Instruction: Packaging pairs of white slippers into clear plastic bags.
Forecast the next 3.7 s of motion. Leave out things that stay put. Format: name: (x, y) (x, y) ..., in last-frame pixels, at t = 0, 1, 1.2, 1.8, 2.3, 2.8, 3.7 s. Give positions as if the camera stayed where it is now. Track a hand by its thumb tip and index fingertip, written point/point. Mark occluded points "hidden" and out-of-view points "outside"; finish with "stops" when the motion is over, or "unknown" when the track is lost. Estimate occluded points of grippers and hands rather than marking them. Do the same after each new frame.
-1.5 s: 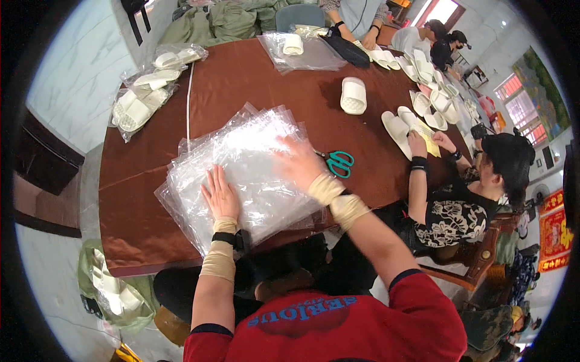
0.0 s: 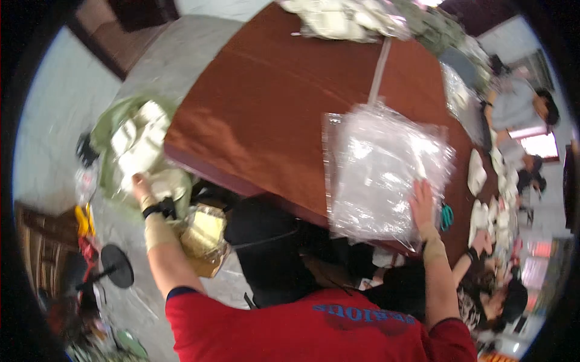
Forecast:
pair of white slippers: (159, 185) (431, 212) (408, 203) (392, 197) (392, 197) (393, 191) (412, 208)
clear plastic bag: (161, 186) (411, 194) (397, 190) (383, 189) (382, 185) (385, 181) (396, 188)
left hand: (143, 172)/(143, 172) (437, 155)/(440, 158) (386, 164)/(394, 147) (362, 175)/(366, 154) (364, 177)/(367, 156) (368, 177)/(368, 156) (367, 179)/(372, 158)
right hand: (413, 200)/(418, 182) (398, 192)/(407, 176) (404, 193)/(416, 179) (436, 185)/(434, 182) (413, 186)/(415, 170) (414, 187)/(427, 166) (434, 210)/(440, 191)

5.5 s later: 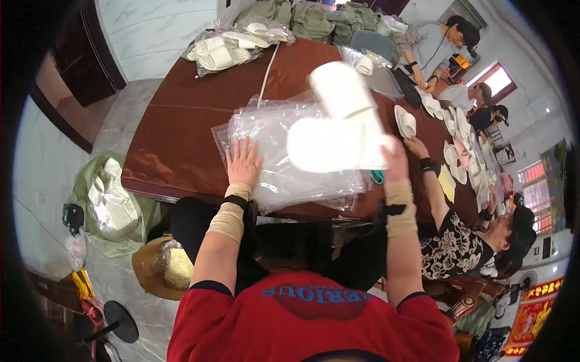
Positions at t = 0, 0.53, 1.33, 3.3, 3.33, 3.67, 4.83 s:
pair of white slippers: (344, 125) (304, 160) (310, 156) (302, 159) (302, 159) (302, 157) (321, 156)
clear plastic bag: (295, 163) (295, 150) stops
teal-handled scissors: (377, 175) (372, 166) (367, 167) (373, 161) stops
left hand: (260, 158)/(256, 141) (258, 155)/(257, 139) (305, 156)/(295, 155) (119, 253)/(122, 248) (124, 256)/(126, 252) (142, 265)/(144, 265) (279, 157)/(282, 133)
right hand: (388, 148)/(393, 138) (372, 167)/(376, 159) (370, 171)/(377, 161) (339, 162)/(334, 157) (335, 163)/(329, 158) (317, 171)/(313, 165) (335, 182)/(340, 174)

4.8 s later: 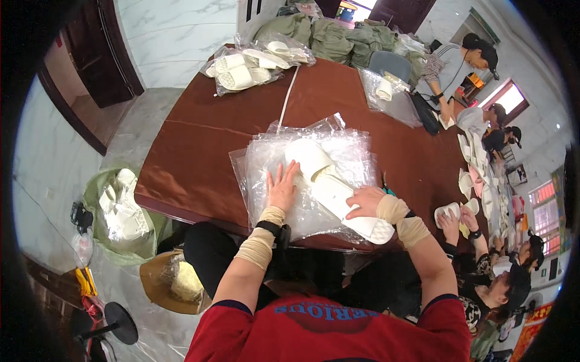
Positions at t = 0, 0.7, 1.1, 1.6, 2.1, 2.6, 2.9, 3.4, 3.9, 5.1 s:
pair of white slippers: (335, 188) (319, 177) (352, 158) (427, 171) (427, 171) (427, 171) (427, 171) (427, 171) (427, 171) hidden
pair of white slippers: (237, 72) (237, 72) (237, 72) (237, 72) (226, 67) (234, 75) (230, 84) (338, 71) (307, 184) (306, 188)
clear plastic bag: (238, 74) (238, 74) (238, 74) (238, 74) (227, 69) (232, 76) (232, 83) (341, 74) (311, 186) (314, 195)
left hand: (292, 188)/(296, 164) (288, 189)/(295, 165) (285, 188)/(289, 164) (284, 180)/(284, 157) (242, 92)/(238, 94) (214, 84)/(215, 85) (209, 88)/(210, 87) (254, 69)/(257, 54) (253, 208)/(250, 196) (271, 181)/(266, 164)
right hand: (348, 220)/(354, 210) (328, 189)/(332, 181) (364, 168)/(369, 163) (313, 199)/(312, 179) (323, 206)/(324, 186) (310, 205)/(311, 185) (310, 203)/(311, 184) (314, 201)/(316, 181) (313, 200)/(312, 190) (368, 182)/(366, 184)

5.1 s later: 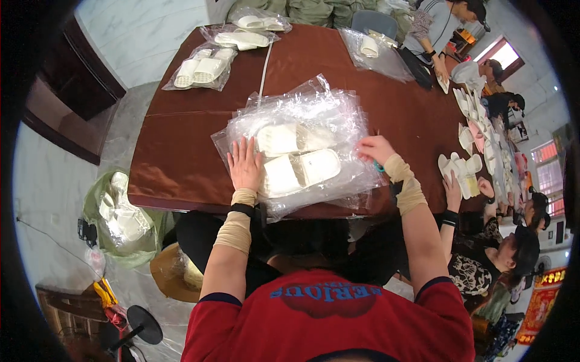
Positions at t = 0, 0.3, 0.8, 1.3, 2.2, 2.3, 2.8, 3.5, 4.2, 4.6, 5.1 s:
pair of white slippers: (295, 158) (295, 158) (295, 158) (302, 154) (327, 144) (349, 150) (412, 142) stops
pair of white slippers: (203, 69) (203, 69) (203, 69) (203, 69) (203, 69) (203, 69) (203, 69) (205, 67) (220, 51) (287, 124) (299, 157)
clear plastic bag: (306, 163) (305, 161) (302, 160) (302, 158) (308, 162) (305, 161) (297, 148) (297, 148) (297, 148) hidden hidden
clear plastic bag: (201, 71) (201, 71) (201, 71) (201, 71) (201, 71) (201, 71) (201, 71) (204, 71) (213, 59) (289, 120) (300, 158)
left hand: (259, 155)/(252, 138) (259, 155)/(250, 139) (261, 154)/(252, 139) (261, 154)/(250, 139) (260, 154)/(251, 138) (259, 155)/(250, 139) (260, 157)/(251, 139) (196, 81)/(197, 90) (182, 82)/(186, 78) (247, 149)/(241, 134) (257, 153)/(255, 137)
right hand: (361, 144)/(360, 146) (342, 148)/(336, 151) (337, 149)/(337, 130) (334, 140)/(331, 126) (369, 133)/(366, 121) (385, 142)/(382, 131) (349, 148)/(349, 129) (315, 172)/(315, 152) (308, 171)/(307, 150) (308, 166)/(307, 149) (322, 161)/(323, 145)

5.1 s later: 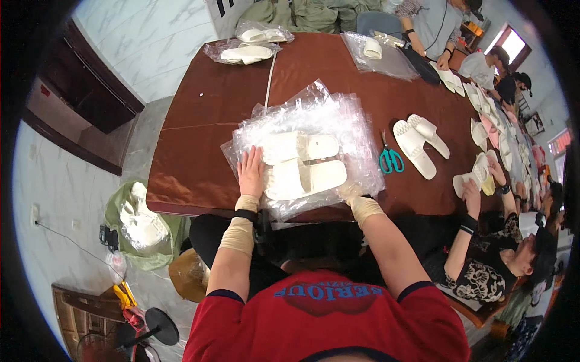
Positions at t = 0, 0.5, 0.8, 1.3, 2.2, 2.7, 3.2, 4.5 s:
pair of white slippers: (300, 165) (300, 165) (300, 165) (300, 165) (313, 161) (416, 134) (322, 168) (318, 169)
left hand: (261, 162)/(258, 147) (262, 165)/(258, 150) (263, 164)/(258, 148) (262, 165)/(257, 149) (266, 162)/(261, 147) (262, 166)/(258, 150) (259, 167)/(256, 151) (294, 183)/(297, 177)
right hand: (324, 166)/(325, 150) (389, 148)/(384, 146) (351, 157)/(348, 157) (334, 164)/(343, 150) (345, 155)/(350, 149) (445, 134)/(449, 135) (353, 160)/(363, 156) unknown

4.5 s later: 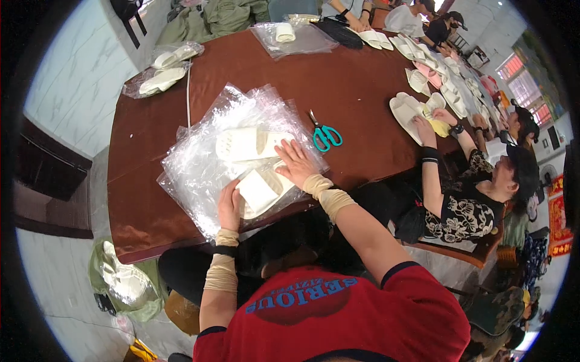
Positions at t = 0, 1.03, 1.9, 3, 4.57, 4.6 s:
pair of white slippers: (257, 169) (261, 164) (261, 164) (261, 164) (266, 146) (266, 148)
teal-handled scissors: (324, 135) (322, 135) (266, 186) (338, 147) hidden hidden
left hand: (239, 191)/(240, 184) (235, 189)/(234, 187) (225, 180)/(224, 178) (155, 274)/(143, 271) (230, 180)/(221, 161) (231, 179)/(222, 159)

